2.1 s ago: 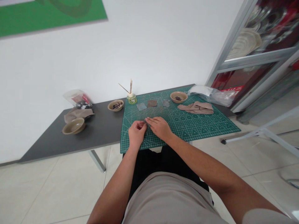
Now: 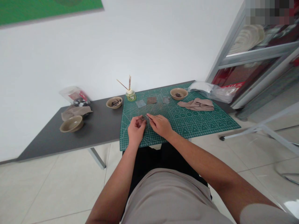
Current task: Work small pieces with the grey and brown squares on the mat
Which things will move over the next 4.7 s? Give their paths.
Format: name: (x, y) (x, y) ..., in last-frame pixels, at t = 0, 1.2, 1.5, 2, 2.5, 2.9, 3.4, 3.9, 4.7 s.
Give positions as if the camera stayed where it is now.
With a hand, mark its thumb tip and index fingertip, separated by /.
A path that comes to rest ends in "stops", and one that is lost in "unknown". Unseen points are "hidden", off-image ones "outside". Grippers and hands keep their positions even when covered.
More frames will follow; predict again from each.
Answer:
grey sandpaper square: (146, 117) (144, 118) (144, 118) (144, 119) (146, 117) (148, 117) (150, 117) (152, 117) (148, 118)
left hand: (145, 121)/(143, 118) (145, 122)/(144, 124) (145, 121)/(144, 123) (145, 122)/(143, 124) (145, 121)/(144, 121) (145, 121)/(144, 121) (145, 121)/(144, 120) (142, 119)/(141, 117) (144, 121)/(146, 118)
right hand: (150, 120)/(146, 115) (148, 124)/(142, 121) (150, 123)/(142, 119) (149, 124)/(143, 118) (151, 122)/(143, 117) (150, 123)/(142, 119) (150, 123)/(143, 119) (150, 118)/(145, 115) (145, 120)/(145, 119)

